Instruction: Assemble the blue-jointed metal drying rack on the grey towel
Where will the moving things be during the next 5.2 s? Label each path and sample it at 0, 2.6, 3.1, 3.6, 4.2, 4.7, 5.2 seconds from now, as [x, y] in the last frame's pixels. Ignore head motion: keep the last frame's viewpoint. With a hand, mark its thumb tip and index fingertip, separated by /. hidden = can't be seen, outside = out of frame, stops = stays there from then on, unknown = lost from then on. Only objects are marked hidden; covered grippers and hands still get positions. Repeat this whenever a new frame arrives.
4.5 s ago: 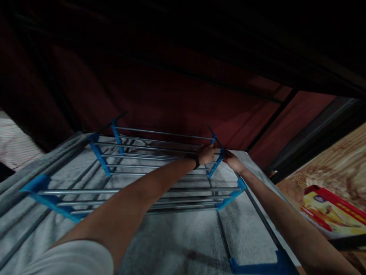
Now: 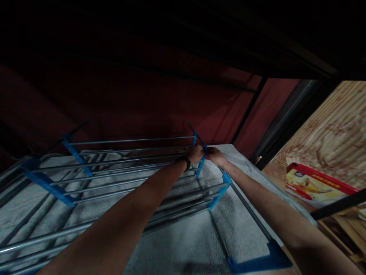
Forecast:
metal drying rack with blue joints: [146, 191] [140, 198] [140, 198] [127, 219] [121, 227] stops
right hand: [206, 155]/[203, 154] [221, 148]/[217, 154] [286, 245]/[269, 241] [268, 264]/[255, 256] outside outside outside

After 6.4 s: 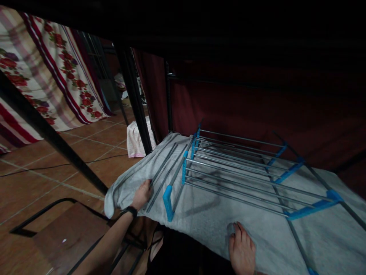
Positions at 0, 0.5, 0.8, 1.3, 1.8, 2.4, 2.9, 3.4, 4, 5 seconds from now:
long grey metal rod: [159, 171] [164, 173] [162, 179] [140, 174] [242, 226] [212, 255] [232, 258] [227, 247] [218, 247] [229, 247]
left hand: [150, 191]/[151, 184] [157, 194]/[159, 187] [153, 193]/[154, 191] [138, 195]/[144, 201] [199, 250]/[195, 260] [200, 262]/[196, 261] [202, 263]/[201, 254] [199, 254]/[200, 247] [209, 251]/[205, 247] [207, 243]/[207, 243]
right hand: [234, 237]/[233, 226] [235, 238]/[235, 226] [235, 238]/[235, 227] [234, 239]/[233, 227] [237, 251]/[231, 238] outside outside/[270, 255] [267, 263]/[254, 247] [259, 263]/[250, 253] [256, 263]/[248, 249]

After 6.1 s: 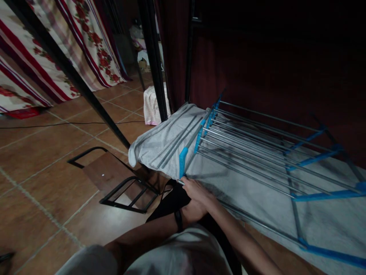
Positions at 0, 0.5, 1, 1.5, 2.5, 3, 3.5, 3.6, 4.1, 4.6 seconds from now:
long grey metal rod: [234, 210] [233, 208] [235, 209] [235, 208] [237, 205] [238, 206] [240, 206] stops
left hand: [209, 205]/[219, 203] [174, 178]/[176, 171] [186, 174]/[186, 175] [186, 174]/[185, 175] [185, 172]/[185, 172] [187, 172]/[187, 172] [188, 173]/[188, 172] [188, 173]/[188, 172] [189, 173]/[188, 174] [189, 174]/[189, 170]
right hand: [184, 188]/[180, 183] [182, 185]/[180, 182] [181, 183]/[178, 180] [182, 182]/[180, 180] [186, 179]/[182, 174] [186, 180]/[183, 177] stops

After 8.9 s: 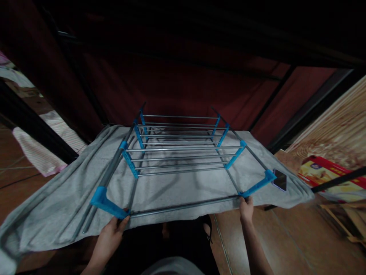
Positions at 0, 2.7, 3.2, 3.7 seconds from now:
right hand: [241, 197]/[243, 195] [204, 163]/[205, 163] unknown

